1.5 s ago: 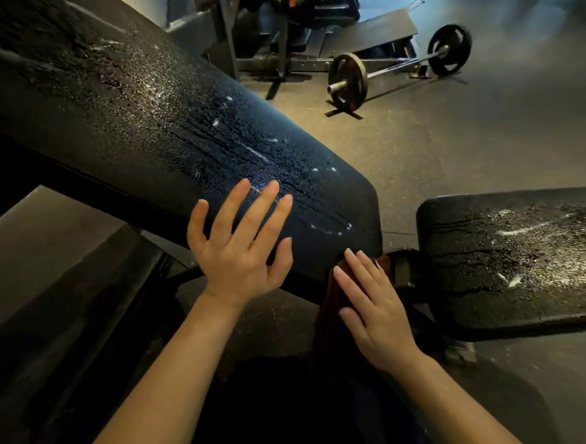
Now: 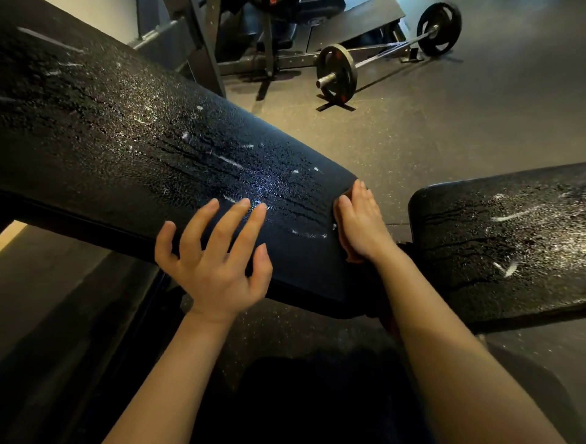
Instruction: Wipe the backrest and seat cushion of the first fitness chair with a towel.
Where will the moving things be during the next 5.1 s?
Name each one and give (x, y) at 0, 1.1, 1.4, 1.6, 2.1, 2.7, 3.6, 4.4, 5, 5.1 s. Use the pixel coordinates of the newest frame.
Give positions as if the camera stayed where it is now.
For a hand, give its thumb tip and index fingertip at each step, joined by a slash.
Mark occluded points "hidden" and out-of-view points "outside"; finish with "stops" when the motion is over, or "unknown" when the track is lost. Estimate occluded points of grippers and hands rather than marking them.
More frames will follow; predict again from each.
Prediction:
dark red towel: (355, 243) (348, 238) (348, 287) (355, 271) (338, 228) (359, 296) (332, 218) (357, 289) (350, 278) (348, 295)
left hand: (256, 233)/(255, 198) (252, 230)/(255, 200) (263, 235)/(259, 210) (330, 254)/(329, 231) (335, 254)/(346, 227) (337, 251)/(346, 223) (346, 272)/(362, 236) (335, 261)/(341, 246) (280, 270)/(279, 231) (279, 272)/(274, 228)
right hand: (342, 197)/(357, 181) (331, 211)/(347, 193) (333, 266)/(350, 235) (334, 256)/(352, 229) (346, 182)/(362, 179) (343, 253)/(365, 232) (342, 170)/(357, 171) (349, 272)/(349, 246) (323, 283)/(332, 246) (304, 294)/(308, 248)

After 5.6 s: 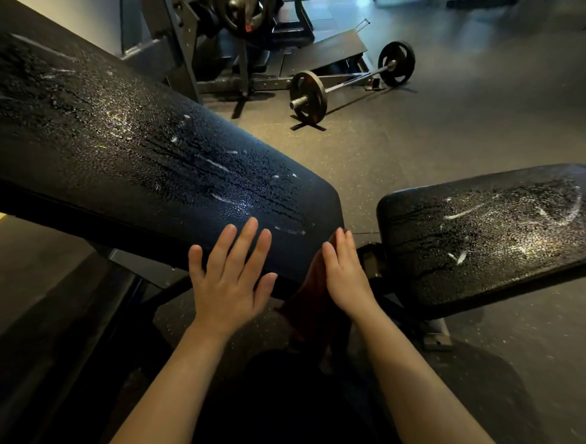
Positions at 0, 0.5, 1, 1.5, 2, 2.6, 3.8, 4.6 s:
dark red towel: (316, 293) (312, 250) (334, 110) outside outside (266, 141) (277, 153) (282, 158)
left hand: (271, 266)/(262, 225) (283, 278)/(265, 228) (292, 223)/(256, 229) outside (314, 6)/outside (241, 123)/(235, 125) (247, 151)/(245, 147) (239, 128)/(225, 141)
right hand: (325, 242)/(338, 225) (325, 236)/(304, 234) (407, 33)/(346, 24) outside outside (277, 156)/(283, 153) (282, 138)/(283, 173) (265, 150)/(262, 161)

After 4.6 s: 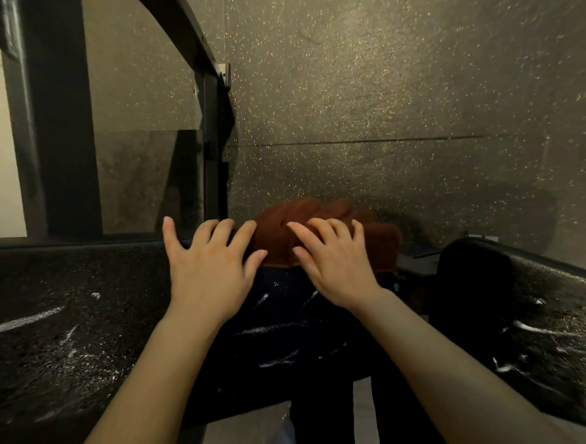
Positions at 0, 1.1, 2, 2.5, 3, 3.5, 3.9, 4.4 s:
dark red towel: (320, 236) (247, 246) (211, 249) (170, 242) (69, 260) (93, 256) outside outside
left hand: (259, 249)/(245, 229) (161, 268)/(153, 233) (31, 363)/(31, 335) outside outside outside outside outside
right hand: (298, 246)/(296, 226) (202, 254)/(212, 226) (148, 265)/(156, 239) (164, 278)/(153, 247) (4, 270)/(2, 225) (38, 260)/(60, 217) outside outside

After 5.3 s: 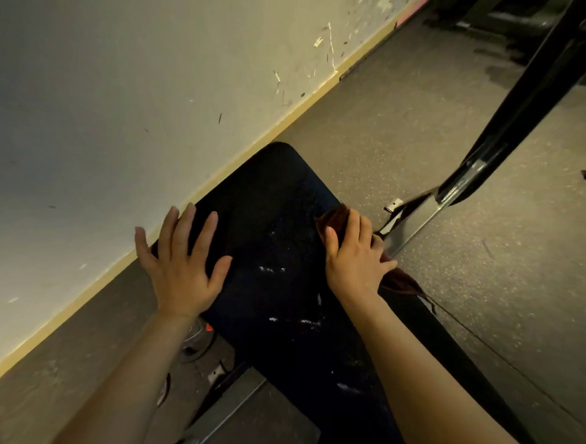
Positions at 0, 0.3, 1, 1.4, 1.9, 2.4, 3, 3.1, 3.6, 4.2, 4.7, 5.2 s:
dark red towel: (362, 249) (313, 192) (301, 184) (282, 181) (281, 183) (263, 192) (265, 206) (266, 204) (222, 241) (258, 217) (252, 243) (239, 269)
left hand: (225, 244)/(207, 207) (226, 246)/(220, 214) (226, 246)/(220, 214) (222, 244)/(218, 212) (223, 243)/(219, 211) (205, 248)/(204, 221) (298, 201)/(315, 164) (301, 198)/(318, 161) (218, 264)/(232, 233) (317, 206)/(326, 170) (277, 275)/(287, 241) (288, 289)/(298, 255)
right hand: (331, 226)/(352, 208) (283, 169)/(304, 154) (280, 184)/(289, 150) (261, 204)/(263, 173) (254, 166)/(283, 134) (207, 234)/(214, 193) (340, 251)/(353, 225) (338, 267)/(352, 233) (348, 279)/(358, 237) (341, 273)/(357, 236) (344, 269)/(356, 239) (343, 275)/(355, 241)

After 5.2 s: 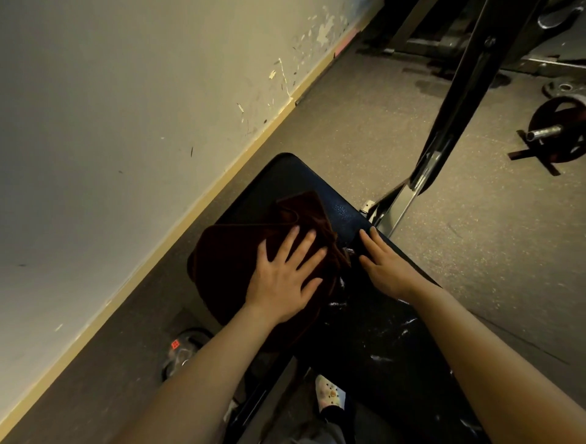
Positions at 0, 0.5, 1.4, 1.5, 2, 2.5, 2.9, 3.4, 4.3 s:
dark red towel: (266, 270) (303, 246) (296, 242) (292, 224) (292, 219) (269, 249) (310, 206) (250, 250) (272, 207)
left hand: (315, 278)/(314, 248) (352, 237)/(353, 203) (228, 248)/(227, 217) (229, 249)/(227, 219) (233, 251)/(227, 222) (168, 274)/(172, 257) (192, 235)/(193, 213) (191, 266)/(169, 240) (211, 245)/(208, 222)
right hand: (359, 256)/(361, 227) (368, 249)/(375, 217) (242, 237)/(260, 205) (247, 198)/(274, 169) (248, 196)/(269, 166) (204, 254)/(211, 217) (270, 167)/(287, 140) (192, 275)/(191, 242) (229, 216)/(235, 198)

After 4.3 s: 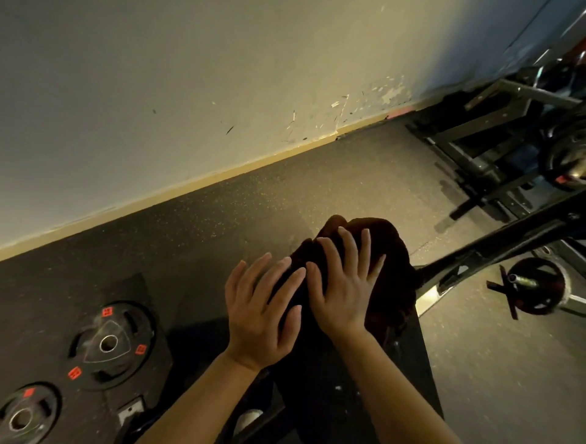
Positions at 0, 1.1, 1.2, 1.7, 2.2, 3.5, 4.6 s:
dark red towel: (362, 275) (381, 323) (376, 347) (356, 375) (378, 356) (394, 397) (394, 394)
left hand: (298, 293)/(300, 262) (323, 322)/(344, 294) (315, 321)/(343, 294) (322, 321)/(335, 293) (322, 316)/(336, 291) (323, 321)/(332, 280) (321, 319)/(334, 284)
right hand: (312, 260)/(319, 239) (353, 307)/(381, 283) (333, 335)/(360, 310) (340, 345)/(365, 318) (386, 320)/(406, 296) (395, 378)/(416, 357) (370, 345)/(390, 323)

